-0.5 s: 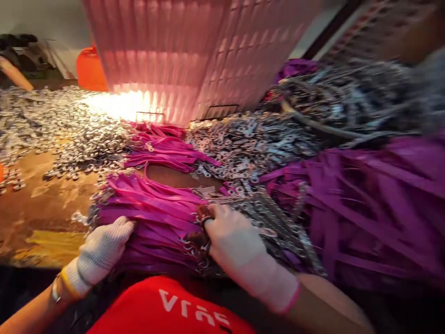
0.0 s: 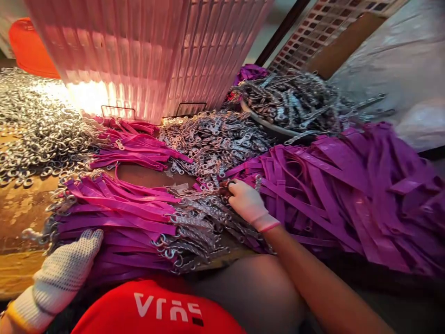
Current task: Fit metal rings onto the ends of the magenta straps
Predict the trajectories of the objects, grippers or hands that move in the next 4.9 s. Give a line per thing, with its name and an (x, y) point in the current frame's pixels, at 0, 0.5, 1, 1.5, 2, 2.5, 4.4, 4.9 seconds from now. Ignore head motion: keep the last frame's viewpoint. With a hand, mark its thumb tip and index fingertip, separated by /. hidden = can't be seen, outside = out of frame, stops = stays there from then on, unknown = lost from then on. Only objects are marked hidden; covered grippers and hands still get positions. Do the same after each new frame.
magenta strap: hidden hidden hidden (157, 150) (149, 149) (120, 191) hidden hidden
metal ring hook: hidden (121, 233) (150, 217) (203, 178) (188, 168) (164, 184) hidden hidden
metal ring hook: hidden hidden hidden hidden hidden hidden (98, 189) (162, 190)
left hand: (83, 250)/(98, 239) (127, 234)/(126, 239) (151, 220)/(150, 221) (175, 165)/(181, 165) (167, 156)/(170, 161) (155, 192)/(153, 198) (106, 168)/(118, 178) (159, 186)/(169, 177)

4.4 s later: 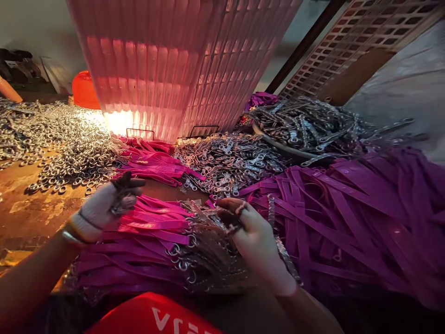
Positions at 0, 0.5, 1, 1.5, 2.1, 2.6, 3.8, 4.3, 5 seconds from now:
magenta strap: hidden hidden hidden hidden hidden (159, 173) (142, 204) (139, 200) hidden
metal ring hook: (125, 197) (178, 202) (184, 191) (183, 196) (182, 202) (195, 193) (178, 205) (175, 208) hidden
left hand: (133, 179)/(142, 188) (176, 198)/(185, 191) (186, 194)/(189, 178) (176, 202)/(178, 209) (174, 210)/(176, 211) (174, 184)/(173, 183) (165, 210)/(169, 215) (168, 209)/(168, 214) (159, 193)/(167, 186)
right hand: (220, 213)/(212, 204) (205, 206)/(192, 196) (183, 207)/(173, 190) (193, 205)/(183, 192) (195, 214)/(189, 212) (200, 204)/(193, 207) (190, 215)/(182, 209) (186, 217)/(181, 215) (270, 202)/(267, 201)

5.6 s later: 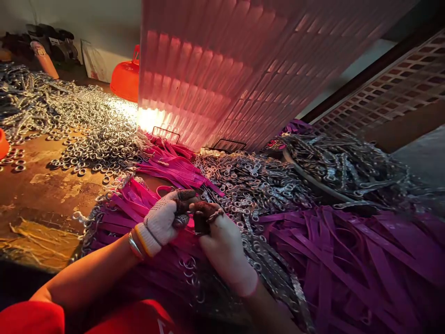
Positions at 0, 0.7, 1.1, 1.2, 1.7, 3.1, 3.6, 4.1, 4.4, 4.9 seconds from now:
magenta strap: hidden (176, 212) (178, 210) (178, 208) (178, 209) (167, 189) (166, 187) hidden hidden hidden
metal ring hook: (188, 212) (209, 223) (205, 227) (206, 228) (205, 228) (196, 216) (199, 217) hidden hidden hidden
left hand: (192, 203)/(196, 194) (176, 205)/(179, 206) (169, 201)/(170, 204) (167, 203)/(169, 206) (164, 211)/(169, 210) (203, 213)/(193, 217) (198, 215)/(193, 219) (194, 190)/(191, 189) (185, 195)/(187, 195) (200, 198)/(190, 206)
right hand: (206, 224)/(192, 208) (225, 241)/(204, 221) (219, 249)/(202, 235) (219, 250)/(203, 236) (220, 251)/(203, 235) (207, 227)/(196, 220) (206, 232)/(203, 230) (234, 211)/(228, 212) (224, 211)/(211, 201) (212, 219)/(200, 212)

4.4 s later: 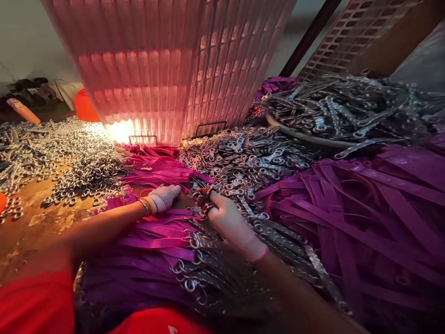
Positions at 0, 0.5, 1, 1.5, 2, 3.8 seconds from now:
magenta strap: (163, 188) (147, 192) (135, 205) (147, 208) (150, 212) hidden
left hand: (174, 197)/(177, 196) (170, 201)/(165, 210) (170, 232)/(176, 236) (165, 231)/(171, 238) (102, 202)/(108, 193) (157, 196)/(153, 196)
right hand: (205, 205)/(192, 197) (192, 217)/(181, 212) (193, 233)/(186, 229) (188, 236)/(181, 237) (216, 242)/(210, 236) (212, 230)/(193, 216)

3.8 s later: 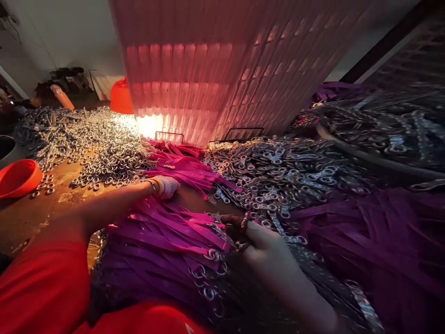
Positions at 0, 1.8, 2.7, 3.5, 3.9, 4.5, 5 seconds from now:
magenta strap: hidden hidden (177, 201) (172, 203) (180, 210) hidden hidden
right hand: (240, 239)/(219, 221) (242, 221)/(226, 204) (208, 232)/(204, 233) (199, 236)/(199, 233) (232, 250)/(233, 246) (294, 255)/(276, 242) (196, 227)/(190, 208)

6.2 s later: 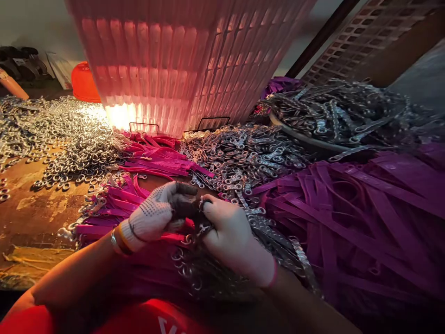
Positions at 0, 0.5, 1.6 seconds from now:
magenta strap: hidden (177, 167) (146, 190)
metal ring hook: (196, 206) (228, 180) (178, 200)
left hand: (198, 206)/(197, 197) (194, 179)/(200, 180) (173, 209)/(167, 215)
right hand: (199, 221)/(200, 225) (231, 191)/(220, 192) (188, 211)/(183, 211)

